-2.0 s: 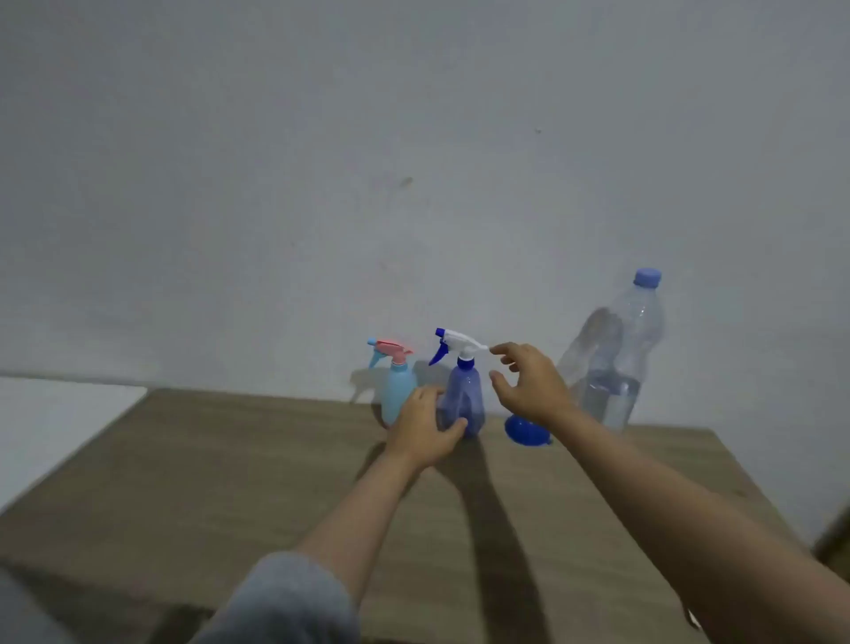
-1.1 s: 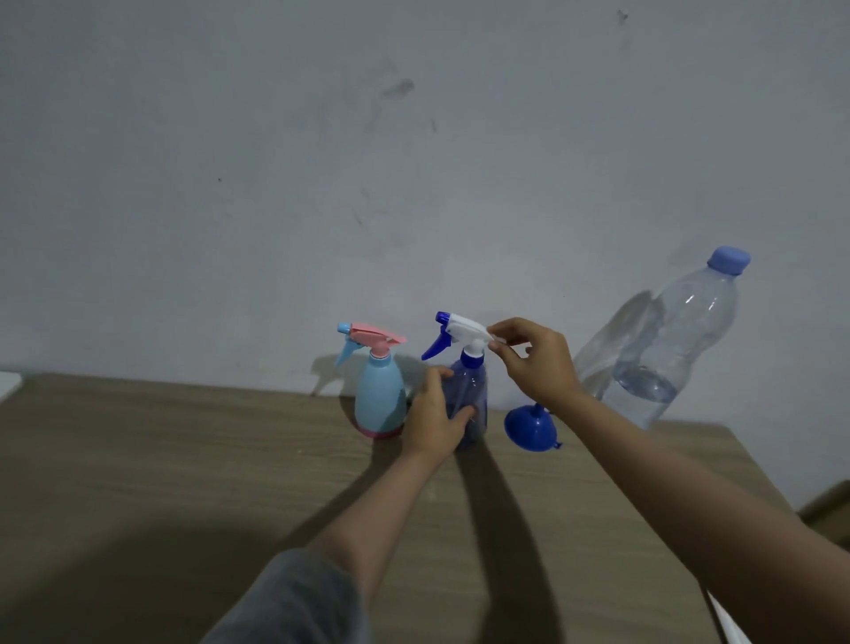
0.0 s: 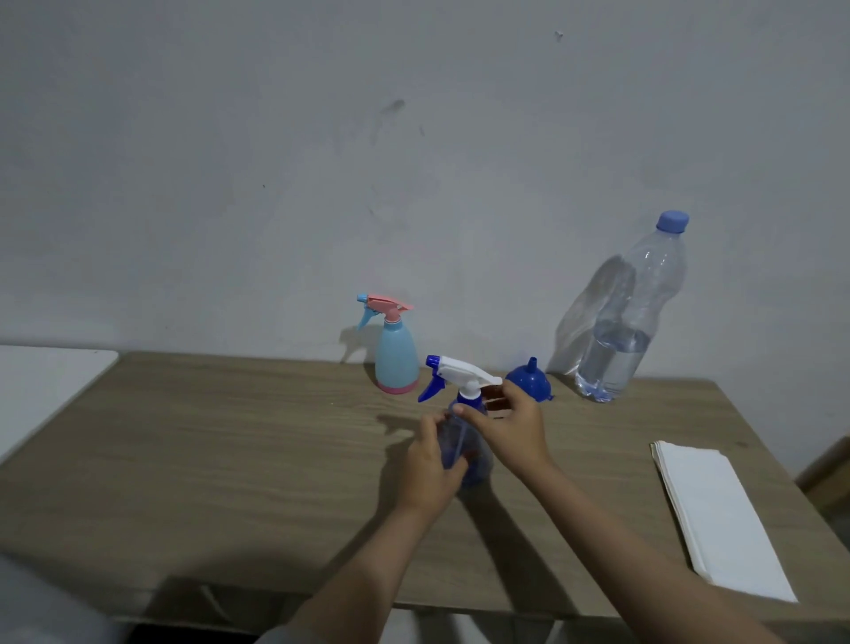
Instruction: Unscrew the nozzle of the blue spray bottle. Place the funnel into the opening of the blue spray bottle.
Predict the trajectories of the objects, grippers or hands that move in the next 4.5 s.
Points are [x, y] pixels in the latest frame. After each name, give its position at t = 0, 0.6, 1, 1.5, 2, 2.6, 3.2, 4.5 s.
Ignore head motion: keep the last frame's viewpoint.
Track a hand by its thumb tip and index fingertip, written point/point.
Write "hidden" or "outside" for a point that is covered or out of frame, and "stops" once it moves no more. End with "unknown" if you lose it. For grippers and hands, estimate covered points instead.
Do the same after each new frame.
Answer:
white and blue spray nozzle: [461, 374] [460, 378] [461, 378] [462, 376] [462, 377] [463, 377] [475, 308] [529, 450]
right hand: [456, 407]/[474, 390] [459, 402]/[469, 383] [461, 407]/[483, 392] [478, 405]/[480, 391] [472, 404]/[479, 385] [466, 406]/[476, 389] [485, 343]/[494, 322] [560, 431]/[577, 428]

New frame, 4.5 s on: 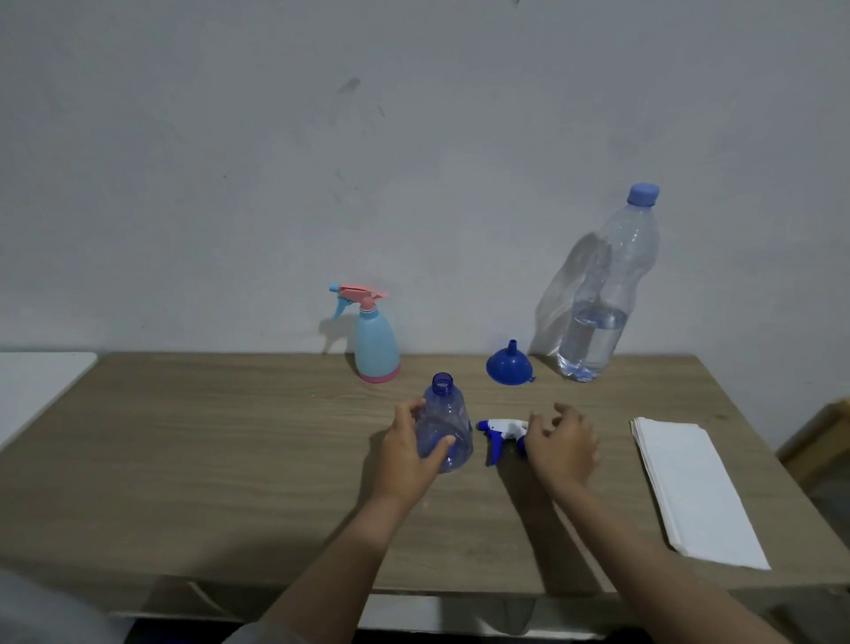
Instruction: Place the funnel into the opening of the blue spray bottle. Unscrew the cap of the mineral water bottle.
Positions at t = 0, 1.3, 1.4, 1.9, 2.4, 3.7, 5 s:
blue plastic funnel: [510, 365] [477, 319] [464, 326] [442, 348] [443, 361] stops
clear mineral water bottle: [608, 289] [608, 289] [608, 289] [608, 289] [608, 289] [608, 289] [626, 298]
light blue bottle cap: [643, 195] [643, 195] [643, 195] [643, 195] [643, 195] [643, 195] [674, 182]
left hand: [453, 442]/[426, 406] [453, 440]/[428, 404] [454, 439]/[430, 405] [451, 438]/[427, 408] [450, 435]/[424, 403] [492, 445]/[459, 430] [649, 307]/[602, 284]
right hand: [537, 412]/[556, 408] [465, 322]/[482, 283] [467, 325]/[489, 294] [439, 373]/[473, 335] [427, 386]/[466, 341] [495, 352]/[519, 320] [656, 189]/[664, 172]

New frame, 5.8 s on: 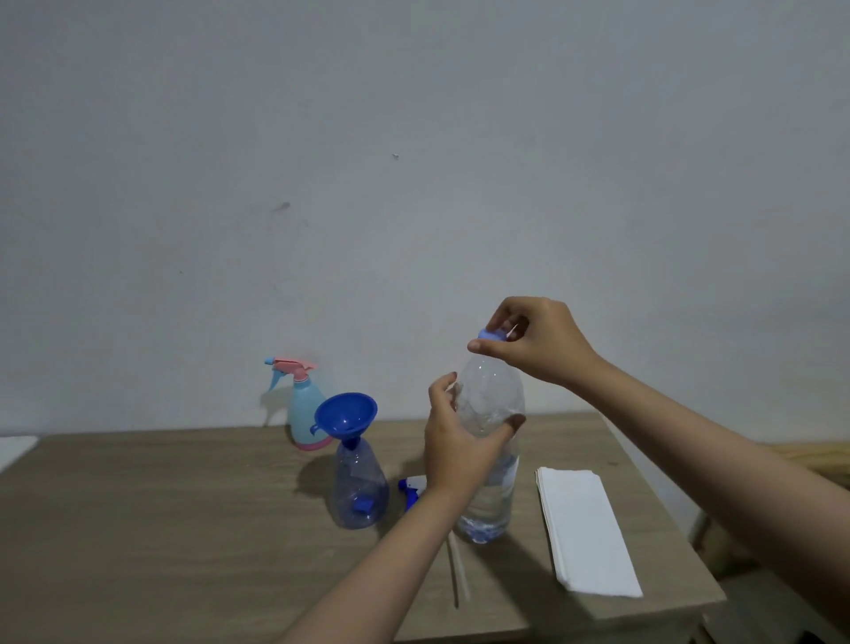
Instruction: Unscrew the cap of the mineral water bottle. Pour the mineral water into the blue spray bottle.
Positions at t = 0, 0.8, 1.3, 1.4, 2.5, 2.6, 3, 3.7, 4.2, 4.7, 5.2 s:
clear mineral water bottle: [489, 441] [489, 436] [488, 436] [489, 436] [489, 430] [488, 431] [489, 431] [459, 422] [457, 456] [471, 497] [475, 502]
light blue bottle cap: [493, 337] [492, 335] [489, 336] [490, 335] [510, 562] stops
left hand: [523, 419]/[462, 376] [504, 410]/[469, 378] [501, 410]/[467, 381] [501, 412]/[467, 383] [499, 416]/[462, 382] [499, 415]/[462, 381] [500, 414]/[463, 380] [368, 423]/[319, 394] [364, 420]/[328, 394] [356, 425]/[324, 395] [354, 426]/[325, 394]
right hand: [470, 344]/[493, 334] [477, 347]/[491, 333] [496, 346]/[489, 338] [485, 350]/[485, 332] [504, 580]/[508, 567] [503, 579]/[510, 561] [503, 481]/[531, 445] [427, 397]/[456, 338] [391, 414]/[392, 341] [385, 445]/[372, 377] [384, 456]/[363, 391]

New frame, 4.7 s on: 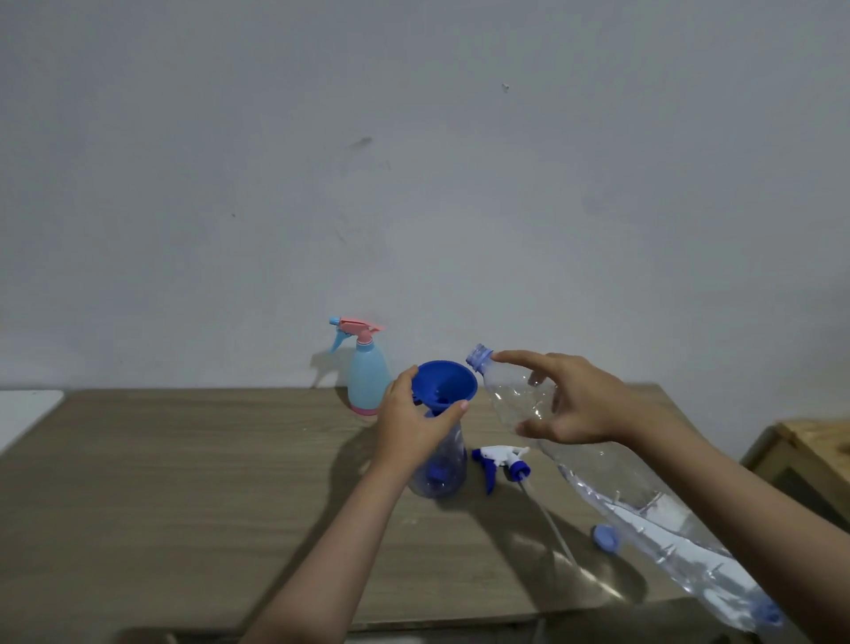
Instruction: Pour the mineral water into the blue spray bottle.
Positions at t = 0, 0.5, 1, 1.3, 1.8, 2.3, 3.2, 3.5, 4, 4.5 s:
clear mineral water bottle: [614, 483] [618, 489] [624, 488] [628, 485] [634, 480] [641, 473] [623, 440] [610, 377] [602, 397] [609, 399]
right hand: [514, 424]/[494, 350] [512, 436]/[480, 363] [512, 439]/[478, 368] [515, 440]/[480, 369] [516, 441]/[477, 372] [519, 438]/[478, 370] [552, 379]/[560, 285] [578, 344]/[627, 266] [582, 370]/[638, 316] [549, 376]/[582, 338]

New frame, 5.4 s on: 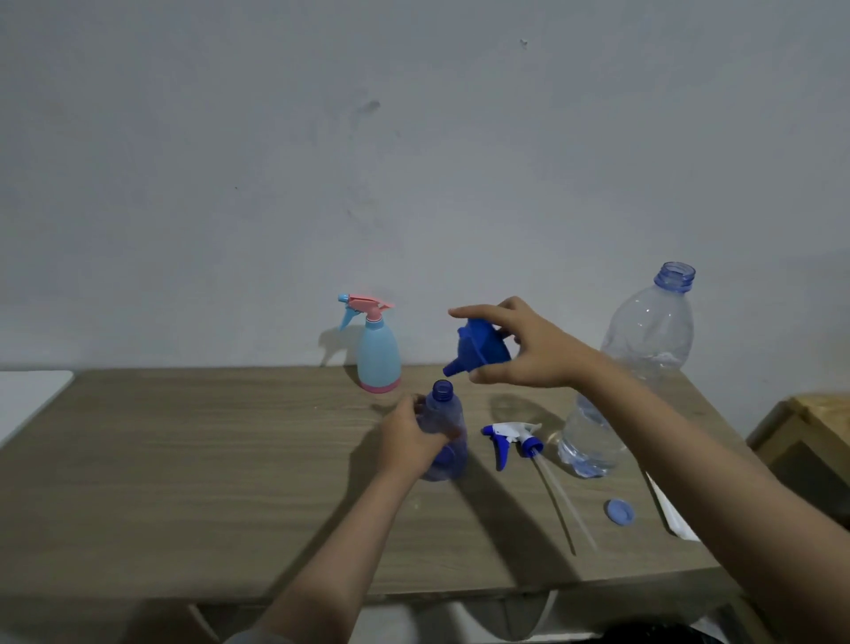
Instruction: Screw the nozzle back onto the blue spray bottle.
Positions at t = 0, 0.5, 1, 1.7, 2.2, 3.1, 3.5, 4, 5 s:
translucent blue spray bottle: [442, 434] [425, 439] stops
white and blue spray nozzle: [514, 433] [514, 433] [514, 433] [507, 404] [508, 281] [420, 348] [418, 375] [427, 370] [432, 370]
blue plastic funnel: [479, 347] [485, 500] [473, 507] stops
left hand: [458, 427]/[433, 405] [444, 439]/[412, 417] [444, 438]/[411, 418] [445, 439]/[414, 418] [441, 440]/[413, 420] [442, 433]/[414, 420] stops
right hand: [468, 372]/[452, 308] [464, 515]/[491, 475] [494, 478]/[515, 453] [517, 423]/[532, 392] [507, 311]/[545, 284] [421, 379]/[448, 351] [420, 407]/[444, 374] [415, 408]/[431, 388] [415, 406]/[429, 387]

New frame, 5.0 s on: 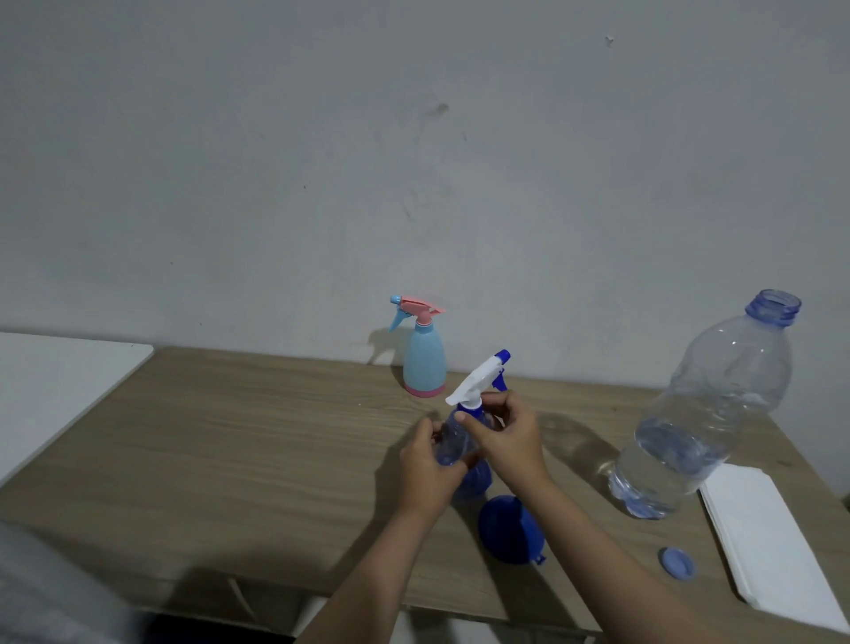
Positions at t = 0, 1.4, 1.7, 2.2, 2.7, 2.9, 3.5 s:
translucent blue spray bottle: [464, 455] [456, 458] [440, 455] [447, 628] [437, 585] [428, 545] [452, 477]
white and blue spray nozzle: [478, 381] [478, 380] [453, 357] [380, 501] [405, 450] [429, 408] [462, 359]
left hand: [483, 446]/[453, 430] [465, 473]/[451, 434] [409, 472]/[382, 440] [298, 558]/[252, 535] [320, 533]/[272, 494] [360, 500]/[316, 460] [469, 487]/[439, 432]
right hand: [458, 417]/[473, 399] [451, 402]/[487, 368] [426, 373]/[440, 356] [370, 536]/[373, 518] [378, 461]/[394, 462] [406, 415]/[424, 398] [448, 367]/[479, 351]

